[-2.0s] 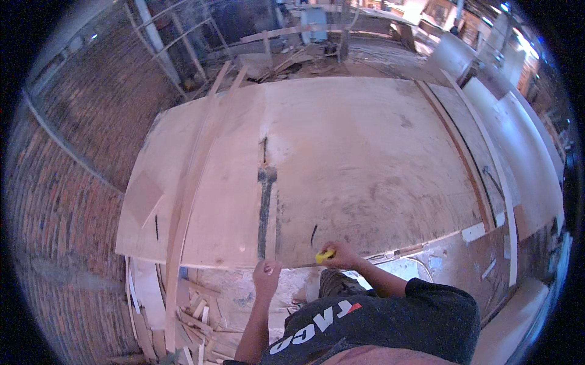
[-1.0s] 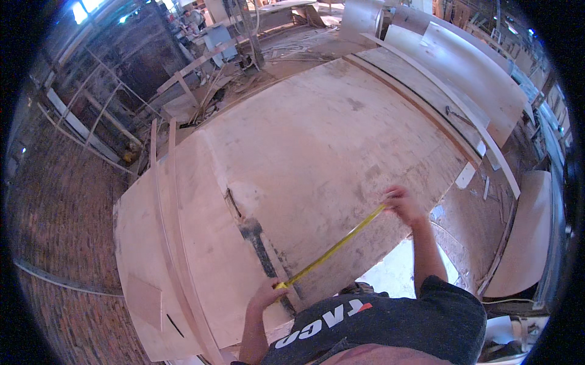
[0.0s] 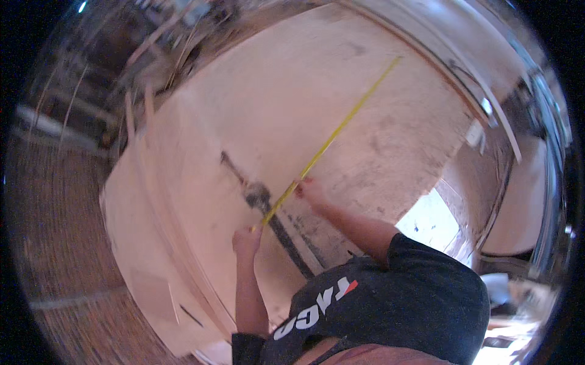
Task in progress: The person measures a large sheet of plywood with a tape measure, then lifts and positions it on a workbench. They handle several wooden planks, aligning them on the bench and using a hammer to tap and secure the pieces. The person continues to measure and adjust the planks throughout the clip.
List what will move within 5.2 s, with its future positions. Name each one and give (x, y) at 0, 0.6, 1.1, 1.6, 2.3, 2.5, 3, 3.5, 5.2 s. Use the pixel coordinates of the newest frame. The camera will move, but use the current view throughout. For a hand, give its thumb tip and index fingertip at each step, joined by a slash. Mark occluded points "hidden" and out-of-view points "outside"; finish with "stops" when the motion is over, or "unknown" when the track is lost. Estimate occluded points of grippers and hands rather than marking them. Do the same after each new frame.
yellow tape measure: (253, 231) (222, 206) (224, 206) (217, 212) (261, 243) (275, 249) (362, 224) (393, 200) (428, 164)
left hand: (261, 225)/(250, 229) (231, 200)/(218, 205) (232, 200)/(219, 205) (225, 208)/(213, 211) (261, 237)/(260, 244) (277, 237)/(278, 242) (357, 214)/(358, 217) (392, 187)/(392, 192) (427, 157)/(426, 161)
right hand: (302, 175)/(301, 181) (353, 112)/(354, 114) (354, 113)/(354, 113) (349, 108)/(350, 110) (433, 192)/(433, 192) (441, 208)/(440, 208) (457, 192)/(456, 194) (465, 171)/(462, 175) (484, 132)/(475, 136)

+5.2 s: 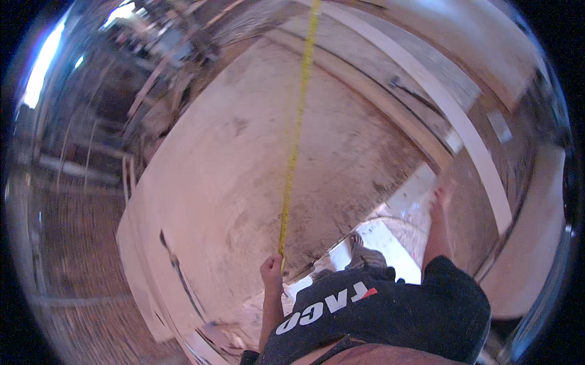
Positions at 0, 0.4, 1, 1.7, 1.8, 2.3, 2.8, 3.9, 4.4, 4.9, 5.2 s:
yellow tape measure: (280, 264) (275, 286) (254, 322) (200, 333) (192, 328) (174, 287) (176, 266) (178, 255) (174, 255) (181, 253) (182, 251)
left hand: (278, 257)/(281, 259) (274, 282)/(275, 282) (253, 320)/(254, 321) (205, 330)/(201, 329) (196, 323)/(192, 323) (174, 286)/(171, 286) (172, 267)/(169, 267) (172, 257)/(167, 260) stops
right hand: (446, 182)/(439, 184) (427, 173)/(442, 164) (331, 211)/(332, 201) (239, 261)/(241, 265) (237, 254)/(238, 257) (250, 214)/(251, 216) (246, 195)/(247, 196) (249, 187)/(251, 187) (232, 193)/(235, 195) (252, 185)/(254, 184) (254, 185)/(256, 184)

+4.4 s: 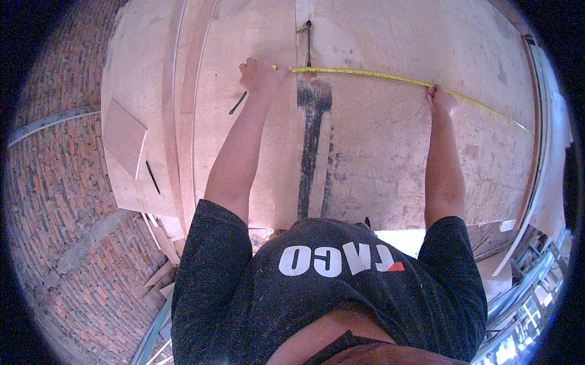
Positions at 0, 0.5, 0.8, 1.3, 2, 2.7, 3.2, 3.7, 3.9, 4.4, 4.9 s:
yellow tape measure: (271, 68) (270, 69) (274, 67) (275, 69) (276, 71) (269, 69) (268, 71) (321, 59) (373, 68) (409, 76) (393, 69)
left hand: (287, 71)/(263, 66) (287, 71)/(262, 68) (290, 70)/(266, 67) (289, 70)/(264, 67) (291, 72)/(266, 68) (279, 71)/(257, 62) (267, 70)/(248, 64) (334, 60)/(305, 50) (386, 73)/(358, 59) (416, 78)/(396, 63) (394, 66)/(380, 56)
right hand: (436, 84)/(436, 88) (430, 86)/(433, 87) (432, 87)/(435, 89) (436, 88)/(437, 89) (436, 91)/(437, 93) (429, 84)/(437, 88) (425, 94)/(426, 89) (431, 93)/(431, 88) (433, 96)/(433, 88) (424, 91)/(422, 87) (416, 84)/(415, 83)

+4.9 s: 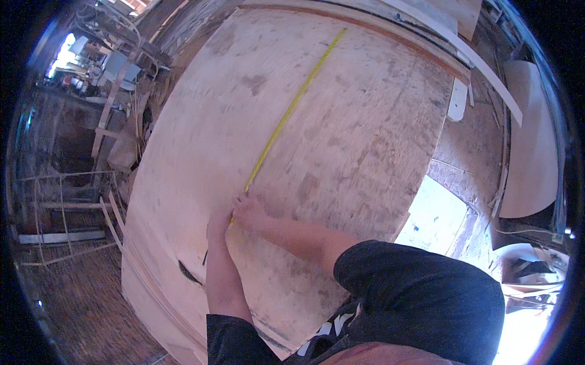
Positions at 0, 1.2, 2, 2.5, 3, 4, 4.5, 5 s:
yellow tape measure: (229, 220) (219, 242) (219, 245) (220, 243) (219, 243) (212, 243) (210, 250) (216, 234)
long brown wooden guide plank: (373, 22) (350, 20) (345, 23) (346, 24) (346, 26) (366, 36) (367, 36) (372, 33)
left hand: (232, 210)/(226, 212) (227, 228)/(218, 240) (225, 231)/(217, 245) (226, 228)/(219, 241) (226, 227)/(217, 242) (219, 227)/(214, 237) (214, 233)/(210, 242) (220, 214)/(217, 221)
right hand: (238, 216)/(240, 210) (408, 53)/(410, 28) (407, 59)/(408, 36) (407, 61)/(407, 34) (407, 62)/(407, 36) (488, 84)/(473, 84) (475, 80)/(461, 77) (431, 252)/(420, 267)

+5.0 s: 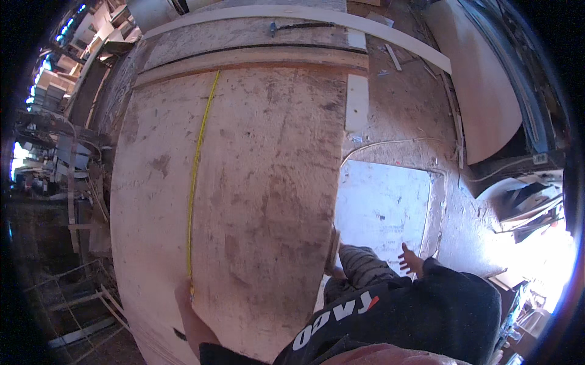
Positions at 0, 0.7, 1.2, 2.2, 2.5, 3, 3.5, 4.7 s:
yellow tape measure: (191, 293) (246, 323) (301, 304) (321, 272) (314, 229) (363, 133) (368, 94) (368, 35)
left hand: (188, 276)/(189, 281) (237, 313)/(240, 312) (287, 295)/(293, 294) (310, 260)/(310, 258) (299, 214)/(305, 215) (349, 122)/(355, 126) (354, 88)/(358, 92) (341, 57)/(336, 61)
right hand: (400, 243)/(397, 259) (416, 248)/(419, 246) (378, 87)/(382, 78) (337, 85)/(336, 69) (371, 104)/(370, 91) (388, 73)/(386, 66) (374, 44)/(370, 40) (373, 47)/(359, 35)

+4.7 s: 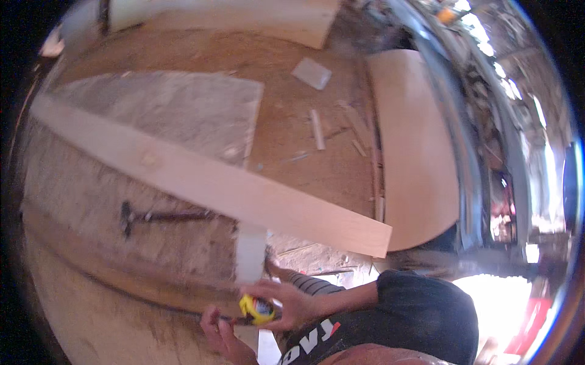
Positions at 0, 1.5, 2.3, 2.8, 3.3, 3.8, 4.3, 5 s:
yellow tape measure: (259, 308) (195, 249) stops
dark-handled hammer: (162, 217) (152, 186) (175, 263) (171, 256) (169, 256) (68, 212) (44, 205) (46, 201)
right hand: (262, 325)/(247, 289) (178, 184)/(174, 177) (187, 240)/(169, 242) (187, 230)/(168, 238) (183, 229)/(167, 236) (92, 212)/(90, 204) (62, 200)/(50, 198) (61, 196)/(48, 195)

